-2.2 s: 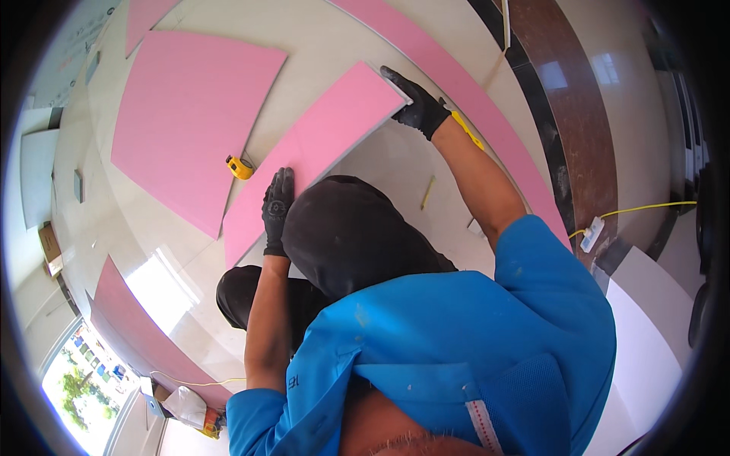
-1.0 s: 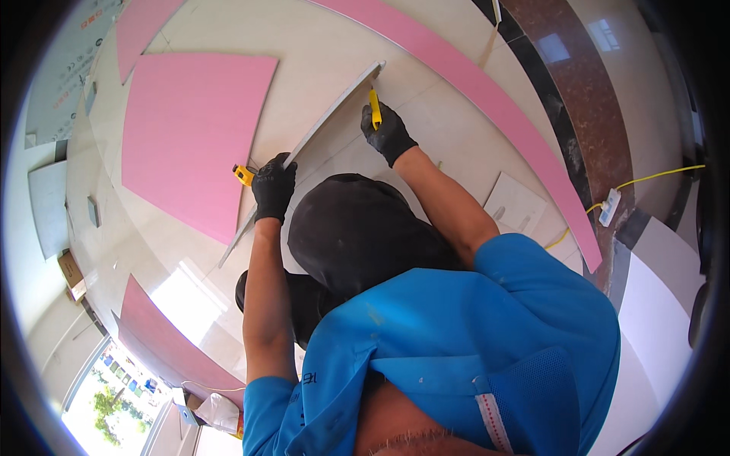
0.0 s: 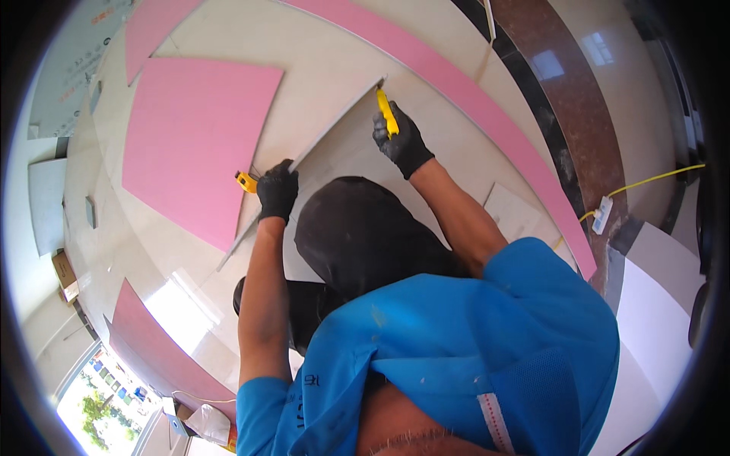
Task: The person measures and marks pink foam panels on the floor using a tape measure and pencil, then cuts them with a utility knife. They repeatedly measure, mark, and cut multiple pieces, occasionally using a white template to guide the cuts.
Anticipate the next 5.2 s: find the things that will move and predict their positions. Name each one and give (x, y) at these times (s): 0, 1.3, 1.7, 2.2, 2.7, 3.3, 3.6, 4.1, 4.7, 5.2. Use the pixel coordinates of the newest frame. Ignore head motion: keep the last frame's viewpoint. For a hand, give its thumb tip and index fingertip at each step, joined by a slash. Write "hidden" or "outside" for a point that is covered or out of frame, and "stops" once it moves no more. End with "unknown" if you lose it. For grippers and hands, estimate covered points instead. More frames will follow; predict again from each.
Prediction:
narrow pink panel with brown back: (306, 154) (323, 175) (315, 164) outside outside (351, 39) (284, 114) (282, 105) (277, 98) (280, 99)
yellow utility knife: (387, 112) (487, 164) stops
yellow pencil: (431, 189) (431, 189) (431, 189) (431, 189) (431, 189) (431, 189) (431, 189) (431, 189) (426, 197) (416, 178)
short thin pink offcut: (381, 83) (358, 48) stops
left hand: (295, 170)/(290, 161) (332, 208)/(319, 187) (330, 216)/(317, 196) (315, 134)/(301, 104) (236, 245)/(224, 234) (225, 252)/(216, 242) (247, 244)/(239, 230) (240, 233)/(233, 220) (257, 157)/(253, 119) (270, 140)/(268, 113)
right hand: (393, 102)/(382, 109) (388, 123)/(389, 123) (401, 132)/(390, 122) (469, 62)/(470, 49) (465, 48)/(467, 42) (456, 72)/(450, 63) (364, 110)/(356, 108) (392, 95)/(393, 100) (444, 199)/(444, 196) (427, 205)/(430, 196)

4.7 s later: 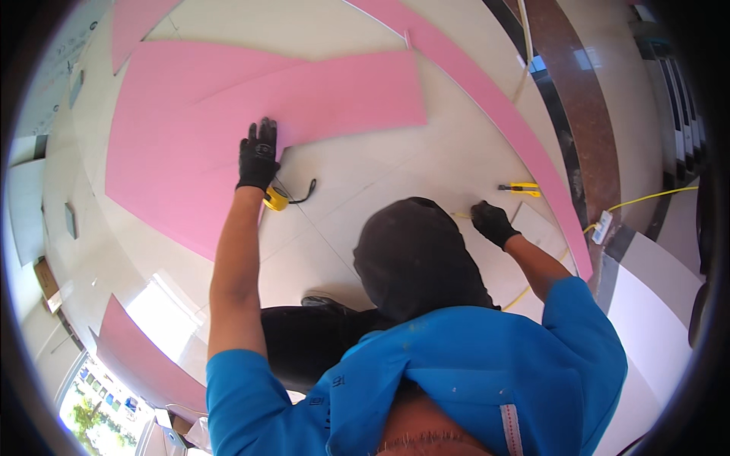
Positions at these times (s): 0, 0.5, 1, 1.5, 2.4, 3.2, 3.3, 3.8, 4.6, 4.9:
narrow pink panel with brown back: (308, 99) (310, 100) (338, 108) (340, 121) (345, 113) (352, 118) (358, 121) (391, 118) stops
yellow tape measure: (275, 198) (275, 198) (275, 198) (275, 198) (275, 202) (292, 190) (295, 197) (257, 204) (237, 263) (245, 263)
yellow pencil: (463, 215) (467, 202) (472, 182) (361, 97) (473, 87) (454, 96) (452, 98) (437, 105) (398, 104) (400, 105)
left hand: (275, 166)/(273, 121) (292, 147)/(291, 115) (315, 77)/(322, 63) (288, 184)/(263, 155) (278, 209)/(263, 203) (291, 186)/(278, 176) (295, 196)/(280, 185) (248, 205)/(240, 184) (239, 259)/(227, 237) (245, 262)/(233, 240)
right hand: (475, 216)/(475, 213) (470, 226)/(470, 216) (464, 183)/(456, 177) (351, 102)/(354, 102) (447, 93)/(465, 83) (460, 134)/(450, 122) (470, 126)/(469, 114) (428, 100)/(420, 101) (385, 105)/(384, 111) (386, 108)/(386, 112)

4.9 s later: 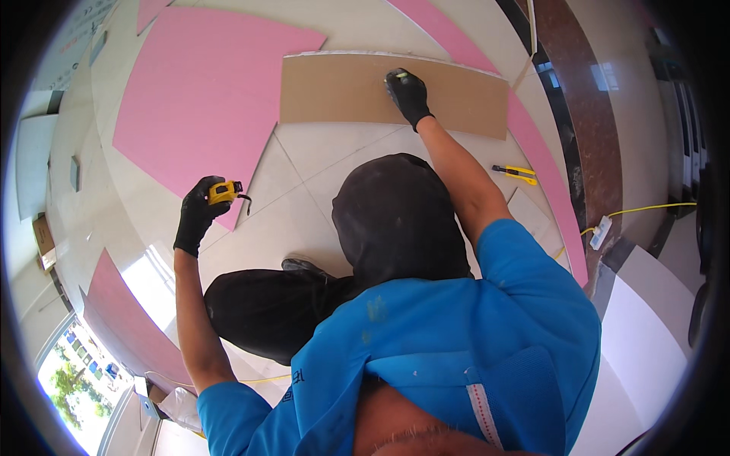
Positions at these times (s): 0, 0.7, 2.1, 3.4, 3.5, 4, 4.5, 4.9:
narrow pink panel with brown back: (390, 91) (395, 90) (449, 0) outside stops
large pink panel: (203, 99) (203, 99) (203, 99) (203, 105) (208, 105) (209, 111) (208, 126) (214, 125)
yellow tape measure: (224, 192) (226, 192) (255, 192) (225, 289) (222, 276) (191, 229) (222, 262) (239, 259)
yellow pencil: (399, 75) (515, 119) hidden hidden hidden (343, 60) (373, 71) hidden
left hand: (229, 206)/(222, 182) (238, 201)/(234, 179) (232, 201)/(231, 180) (237, 285)/(239, 284) (234, 277)/(237, 276) (205, 222)/(204, 218) (243, 255)/(245, 249) (281, 256)/(281, 245)
right hand: (387, 79)/(387, 83) (496, 109)/(512, 111) (486, 37)/(486, 34) (315, 56)/(321, 29) (319, 53)/(325, 40) (334, 82)/(334, 62) (366, 70)/(368, 63) (371, 84)/(379, 87)

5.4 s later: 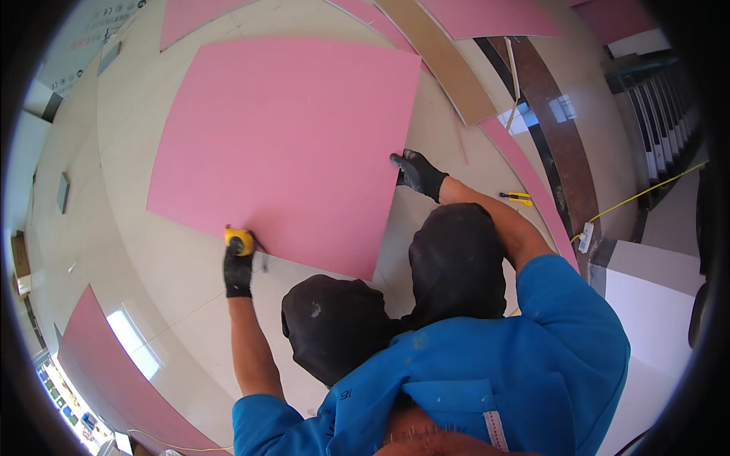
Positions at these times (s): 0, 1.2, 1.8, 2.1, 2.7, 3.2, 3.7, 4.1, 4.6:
large pink panel: (291, 148) (283, 171) (314, 159) stops
yellow tape measure: (238, 241) (293, 265) (302, 268) (306, 267) (306, 246) (307, 254) (306, 244) (366, 190) (361, 217)
yellow pencil: hidden (404, 176) (523, 228) (523, 226) (527, 212) (489, 205) (427, 195) (400, 158) (398, 164)
white template card: (528, 237) (528, 237) (523, 238) (527, 239) (517, 243) (473, 163) stops
left hand: (234, 243)/(235, 229) (297, 277)/(301, 269) (313, 286)/(311, 276) (307, 274)/(301, 262) (306, 254)/(303, 241) (311, 260)/(307, 246) (310, 236)/(315, 225) (380, 201)/(374, 181) (371, 215)/(370, 200)
right hand: (391, 154)/(384, 154) (402, 196)/(400, 196) (508, 260)/(520, 226) (510, 260)/(520, 225) (521, 225)/(525, 216) (484, 185)/(480, 182) (422, 202)/(415, 199) (393, 198)/(384, 180) (402, 182)/(386, 171)

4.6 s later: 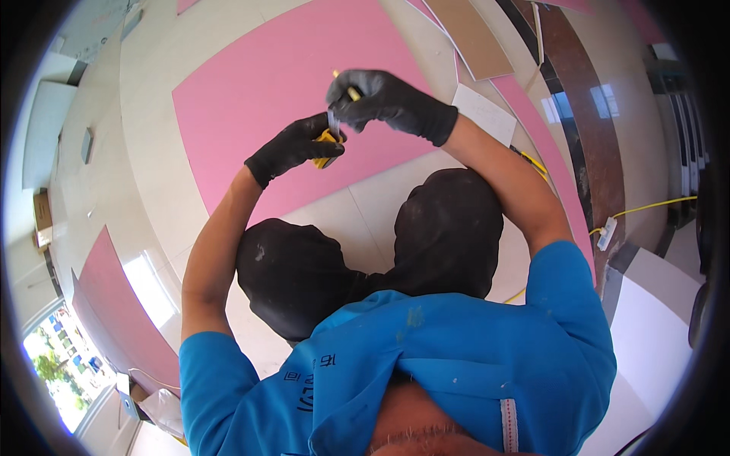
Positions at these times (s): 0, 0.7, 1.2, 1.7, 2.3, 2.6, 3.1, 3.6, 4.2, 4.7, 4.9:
large pink panel: (291, 100) (291, 100) (294, 111) (291, 107) (281, 100) (293, 97) (276, 145) (248, 133) (126, 139) (139, 64) (146, 77)
yellow tape measure: (327, 148) (220, 235) (230, 223) (256, 244) (270, 239) (272, 236) (252, 230) (224, 222) (217, 285) (154, 253) (146, 251)
left hand: (335, 146)/(340, 133) (206, 215)/(214, 219) (211, 208)/(218, 212) (243, 230)/(255, 233) (253, 229)/(266, 233) (254, 234)/(266, 237) (276, 228)/(289, 233) (199, 200)/(212, 187) (195, 279)/(192, 267) (137, 255)/(125, 243) (131, 253)/(123, 238)
right hand: (349, 105)/(336, 95) (428, 153)/(428, 159) (430, 135)/(434, 141) (412, 86)/(416, 95) (371, 132)/(377, 133) (373, 123)/(375, 124) (366, 87)/(365, 86) (325, 19)/(321, 19) (115, 16)/(119, 17) (109, 56)/(121, 52) (123, 79)/(140, 68)

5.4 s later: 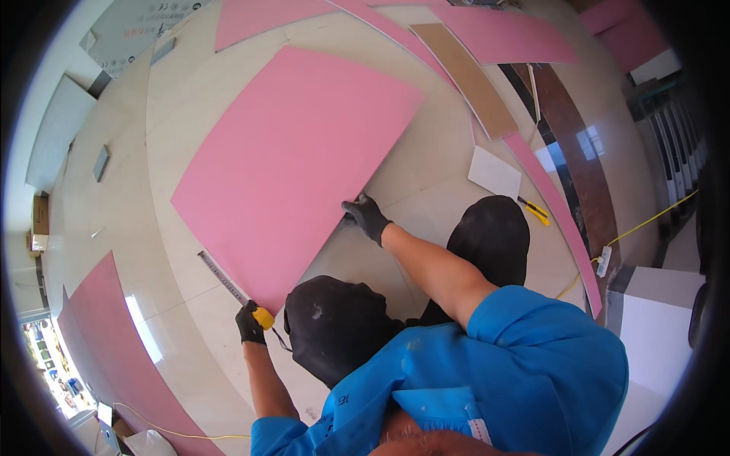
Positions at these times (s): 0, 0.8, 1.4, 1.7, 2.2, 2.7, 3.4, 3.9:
large pink panel: (294, 165) (343, 145) stops
yellow tape measure: (263, 318) (291, 255) (258, 280) (268, 276) (269, 269) (269, 266) (279, 266) (281, 265)
yellow pencil: hidden (343, 193) (448, 188) (456, 188) (467, 189) (377, 158) (308, 214) (308, 222)
left hand: (255, 300)/(261, 300) (289, 226)/(297, 228) (278, 259)/(276, 268) (273, 258)/(272, 268) (271, 252)/(270, 261) (285, 248)/(271, 259) (292, 246)/(278, 252) (293, 245)/(280, 252)
right hand: (348, 203)/(352, 200) (325, 202)/(332, 198) (425, 166)/(426, 174) (429, 168)/(430, 177) (429, 172)/(433, 178) (371, 157)/(369, 156) (300, 217)/(303, 220) (302, 228)/(306, 228)

